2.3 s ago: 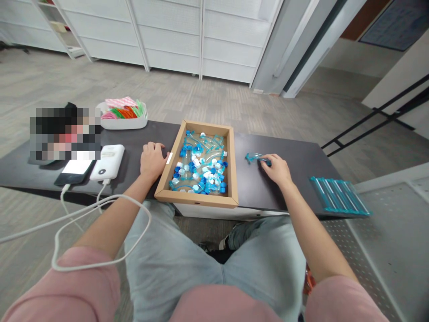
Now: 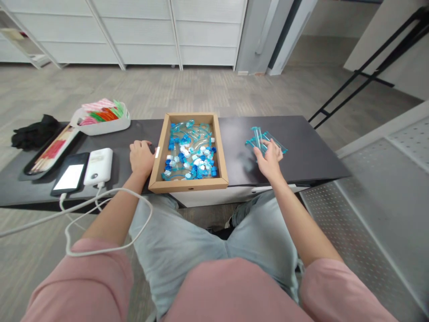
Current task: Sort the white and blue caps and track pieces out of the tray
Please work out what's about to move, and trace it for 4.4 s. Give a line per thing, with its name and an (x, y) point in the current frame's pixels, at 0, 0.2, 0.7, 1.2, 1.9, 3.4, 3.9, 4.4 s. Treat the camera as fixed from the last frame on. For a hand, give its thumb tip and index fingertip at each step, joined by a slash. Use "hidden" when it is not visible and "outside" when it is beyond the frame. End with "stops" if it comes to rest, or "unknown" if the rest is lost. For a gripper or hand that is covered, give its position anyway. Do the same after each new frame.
straight blue track piece: (258, 140) (226, 139) hidden hidden hidden hidden hidden hidden
straight blue track piece: hidden hidden hidden hidden hidden (262, 137) (259, 134) (203, 128)
right hand: (255, 148)/(255, 140) (227, 150)/(226, 140) (228, 148)/(227, 138) (255, 150)/(250, 145) (211, 142)/(205, 135) (253, 140)/(253, 131) (262, 141)/(255, 133) (206, 130)/(205, 124)

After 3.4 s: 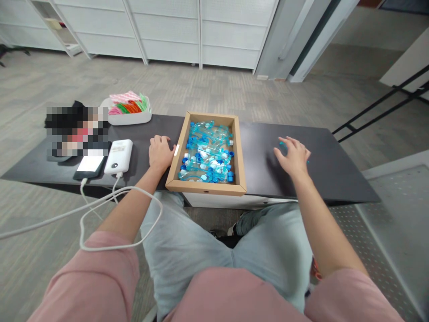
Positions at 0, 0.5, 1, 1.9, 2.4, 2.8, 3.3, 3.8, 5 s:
straight blue track piece: (284, 147) (281, 144) (222, 130) hidden hidden hidden hidden hidden hidden
left hand: (173, 146)/(171, 140) (173, 146)/(171, 141) (173, 146)/(170, 141) (169, 142)/(163, 138) (169, 145)/(164, 135) (171, 145)/(163, 136) (174, 145)/(167, 136) (175, 144)/(166, 137) (174, 143)/(173, 137)
right hand: (273, 149)/(273, 140) (283, 151)/(276, 142) (226, 133)/(225, 127) (273, 159)/(272, 151) (273, 159)/(271, 151) (272, 157)/(272, 150) stops

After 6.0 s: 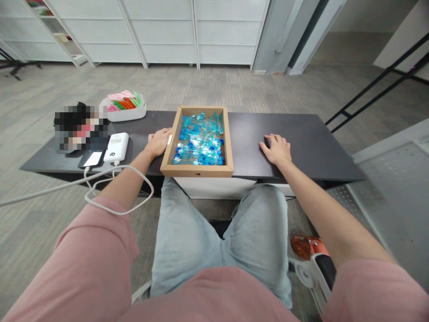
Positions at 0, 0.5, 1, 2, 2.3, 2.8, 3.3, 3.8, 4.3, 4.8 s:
straight blue track piece: hidden hidden hidden hidden hidden hidden hidden (256, 99) (271, 130) (272, 133)
right hand: (261, 144)/(263, 138) (219, 146)/(218, 141) (206, 151)/(203, 147) (246, 146)/(249, 146) (247, 145)/(248, 145) (250, 134)/(248, 136) (212, 124)/(218, 128) (264, 113)/(265, 117) (274, 140)/(276, 141) (272, 138)/(270, 139)

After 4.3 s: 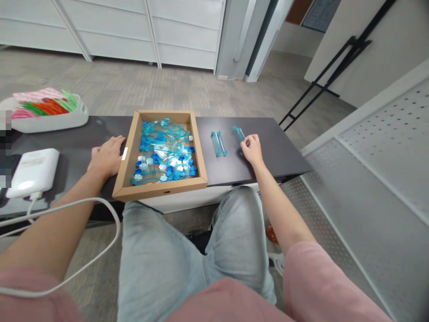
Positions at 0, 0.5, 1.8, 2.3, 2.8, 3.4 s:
pair of straight blue track pieces: (219, 143) (219, 143) (239, 136) (269, 123) stops
straight blue track piece: (239, 135) (239, 137) (246, 132) (275, 122) stops
right hand: (243, 143)/(245, 144) (240, 141)/(239, 141) (241, 145)/(238, 143) (273, 130)/(267, 130) (282, 123)/(279, 120) (176, 149)/(170, 141)

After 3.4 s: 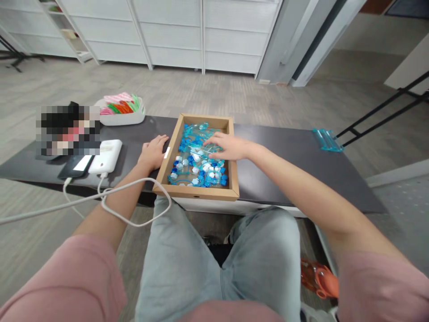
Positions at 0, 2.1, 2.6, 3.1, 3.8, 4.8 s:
right hand: (210, 155)/(205, 146) (312, 143)/(308, 139) (312, 144)/(309, 140) (309, 141)/(317, 134) (205, 140)/(207, 140) (287, 141)/(283, 139)

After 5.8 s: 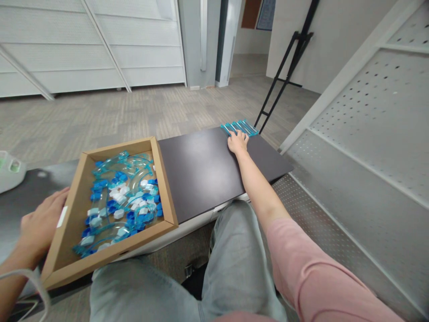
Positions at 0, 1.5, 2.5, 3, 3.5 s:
curved blue track piece: hidden (109, 174) (144, 181) (166, 185) (202, 162)
left hand: (83, 220)/(81, 182) (83, 198)/(84, 183) (80, 201)/(81, 184) stops
right hand: (231, 137)/(229, 132) (145, 157)/(135, 161) (175, 170)/(178, 169) (186, 178)/(185, 174) (211, 170)/(206, 157)

